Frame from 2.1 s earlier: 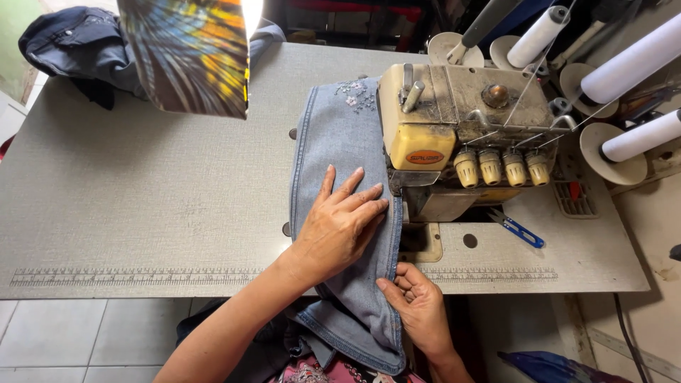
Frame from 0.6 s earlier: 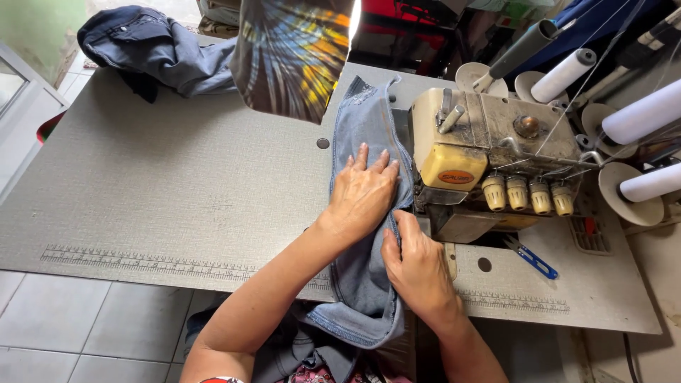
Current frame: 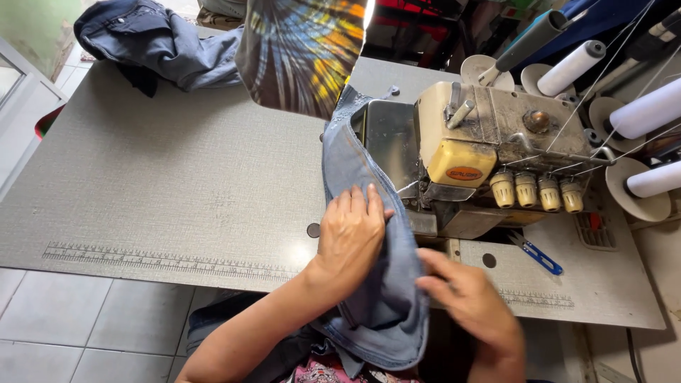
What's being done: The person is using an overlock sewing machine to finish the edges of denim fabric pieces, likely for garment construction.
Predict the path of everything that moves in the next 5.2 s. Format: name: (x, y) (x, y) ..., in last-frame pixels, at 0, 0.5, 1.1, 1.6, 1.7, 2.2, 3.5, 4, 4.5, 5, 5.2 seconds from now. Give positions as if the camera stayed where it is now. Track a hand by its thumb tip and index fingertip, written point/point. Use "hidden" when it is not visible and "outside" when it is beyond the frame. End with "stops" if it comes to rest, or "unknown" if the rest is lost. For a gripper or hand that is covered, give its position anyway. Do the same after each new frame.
light blue embroidered jeans: (385, 255) (382, 254) (393, 267) (385, 264) (362, 264) (280, 229) (196, 185) (156, 181) (120, 159) (213, 151) (238, 148)
blue thread snips: (537, 254) (533, 251) (424, 207) (434, 216) hidden hidden (496, 276) stops
left hand: (391, 204)/(370, 185) (388, 189)/(381, 181) (405, 201)/(403, 199) (380, 196)/(379, 192) (334, 192)/(335, 191) (306, 331)/(364, 299) (114, 154)/(41, 86) (88, 146)/(79, 136) outside (170, 318)/(152, 280) (179, 291)/(176, 266)
right hand: (424, 276)/(416, 250) (540, 262)/(542, 259) (425, 218)/(440, 211) (438, 229)/(447, 227) (481, 250)/(482, 235) (492, 268)/(491, 247) (278, 144)/(289, 149) (236, 181)/(237, 135) (272, 137)/(247, 104) (294, 89)/(278, 83) (288, 104)/(274, 98)

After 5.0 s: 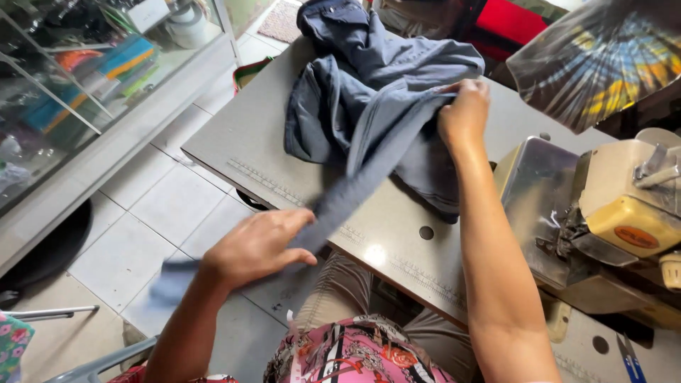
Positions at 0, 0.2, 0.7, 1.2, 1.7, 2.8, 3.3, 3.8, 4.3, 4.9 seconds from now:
light blue embroidered jeans: (383, 133) (383, 139) (374, 141) (385, 147) (385, 146) (385, 148) (384, 145) (384, 150) (374, 146) (373, 146)
blue thread snips: (631, 361) (631, 361) (631, 361) (631, 361) (631, 361) (620, 346) (643, 370) (490, 316) (354, 219) (350, 215)
left hand: (315, 248)/(311, 214) (319, 232)/(320, 212) (334, 223)/(334, 214) (345, 220)/(345, 217) (349, 222)/(353, 206) (328, 221)/(326, 228) (336, 228)/(334, 233) (342, 234)/(341, 241) (340, 239)/(339, 244) (338, 246)/(336, 250)
right hand: (460, 105)/(449, 95) (444, 115)/(434, 107) (444, 136)/(440, 104) (365, 225)/(367, 213) (377, 233)/(379, 224) (616, 353)/(621, 348) (620, 359)/(624, 348) (468, 315)/(472, 292) (358, 229)/(370, 225) (358, 221)/(371, 227)

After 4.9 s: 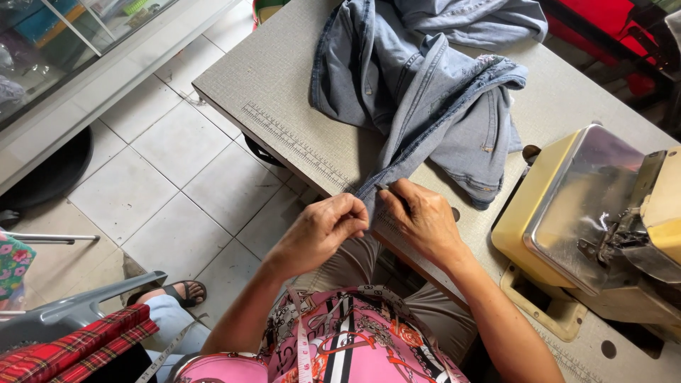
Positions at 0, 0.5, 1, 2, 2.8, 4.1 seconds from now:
light blue embroidered jeans: (424, 112) (423, 111) (428, 127) (428, 131) (427, 133) (433, 134)
blue thread snips: (383, 188) (437, 193) (463, 205) (455, 216) (418, 224) outside
left hand: (365, 221)/(362, 225) (365, 220)/(353, 202) (413, 238)/(413, 235) (405, 203)/(403, 210) (404, 220)/(402, 226) (410, 235)/(405, 232)
right hand: (386, 194)/(398, 202) (408, 188)/(412, 186) (428, 201)/(437, 198) (424, 216)/(434, 203) (412, 232)/(421, 239) outside

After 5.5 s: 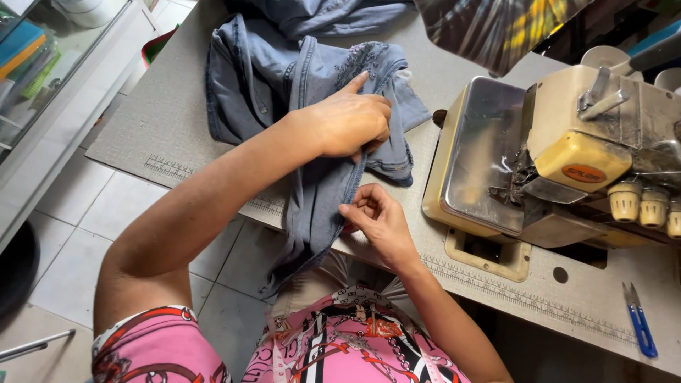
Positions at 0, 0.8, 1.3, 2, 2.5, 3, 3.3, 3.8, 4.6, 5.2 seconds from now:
light blue embroidered jeans: (325, 170) (354, 159) (364, 171) (369, 152) (365, 145) (351, 142) (347, 142) (353, 142) (362, 142) (414, 135)
left hand: (364, 165)/(365, 146) (402, 126)/(392, 117) (405, 159)/(400, 149) (409, 114)/(401, 111) (407, 86)/(408, 76) (326, 185)/(328, 202) (319, 178)/(328, 173) (371, 187)/(371, 162) (371, 167)/(368, 140) (446, 156)/(414, 137)
right hand: (344, 207)/(352, 201) (383, 241)/(380, 220) (401, 223)/(402, 206) (398, 233)/(392, 228) (395, 233)/(389, 220) (390, 239)/(391, 231) (391, 237)/(392, 229) (387, 243)/(400, 226) (405, 272)/(408, 258) (443, 258)/(439, 247)

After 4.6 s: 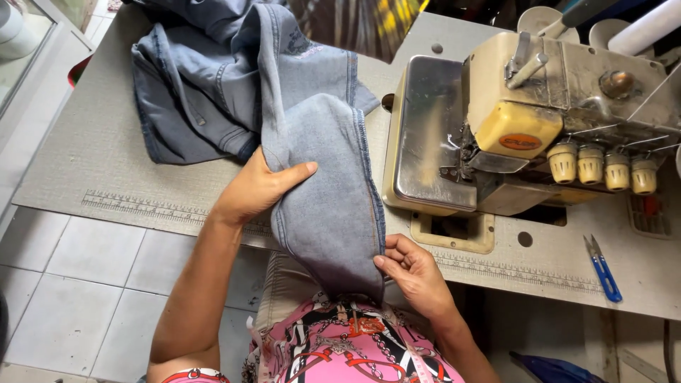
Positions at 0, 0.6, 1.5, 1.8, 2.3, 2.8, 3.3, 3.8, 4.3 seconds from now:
light blue embroidered jeans: (309, 138) (355, 124) (359, 125) (369, 127) (364, 124) (369, 128) (371, 125) (367, 122) (363, 119)
left hand: (316, 164)/(313, 136) (390, 141)/(354, 126) (448, 191)/(456, 162) (461, 187)/(467, 156) (446, 165)/(470, 131) (450, 157)/(464, 142) (456, 175)/(468, 150) (442, 170)/(463, 143) (435, 152)/(456, 128)
right hand: (376, 262)/(377, 247) (409, 242)/(404, 232) (431, 248)/(427, 239) (446, 246)/(438, 237) (455, 230)/(445, 227) (455, 230)/(445, 230) (445, 254)/(440, 257) (447, 248)/(440, 241) (448, 237)/(443, 235)

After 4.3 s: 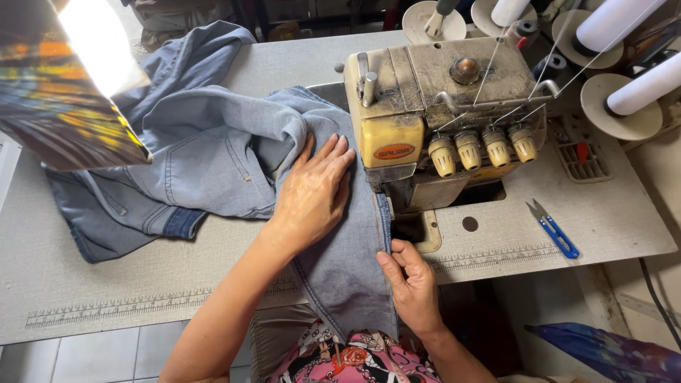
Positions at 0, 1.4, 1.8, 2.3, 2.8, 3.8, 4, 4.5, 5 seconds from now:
light blue embroidered jeans: (266, 170) (280, 166) (281, 161) (281, 157) (282, 154) (287, 155) stops
left hand: (341, 181)/(352, 154) (355, 214)/(360, 190) (354, 199)/(358, 172) (344, 178)/(353, 152) (340, 152)/(350, 133) (340, 312)/(355, 309) (348, 329)/(357, 329) (370, 282)/(369, 282) (367, 250)/(377, 230)
right hand: (381, 256)/(378, 254) (381, 255)/(385, 247) (382, 251)/(387, 244) (382, 250)/(387, 244) (380, 248)/(386, 240) (414, 242)/(407, 229) (395, 241)/(399, 229) (386, 246)/(397, 228) (387, 243)/(387, 224)

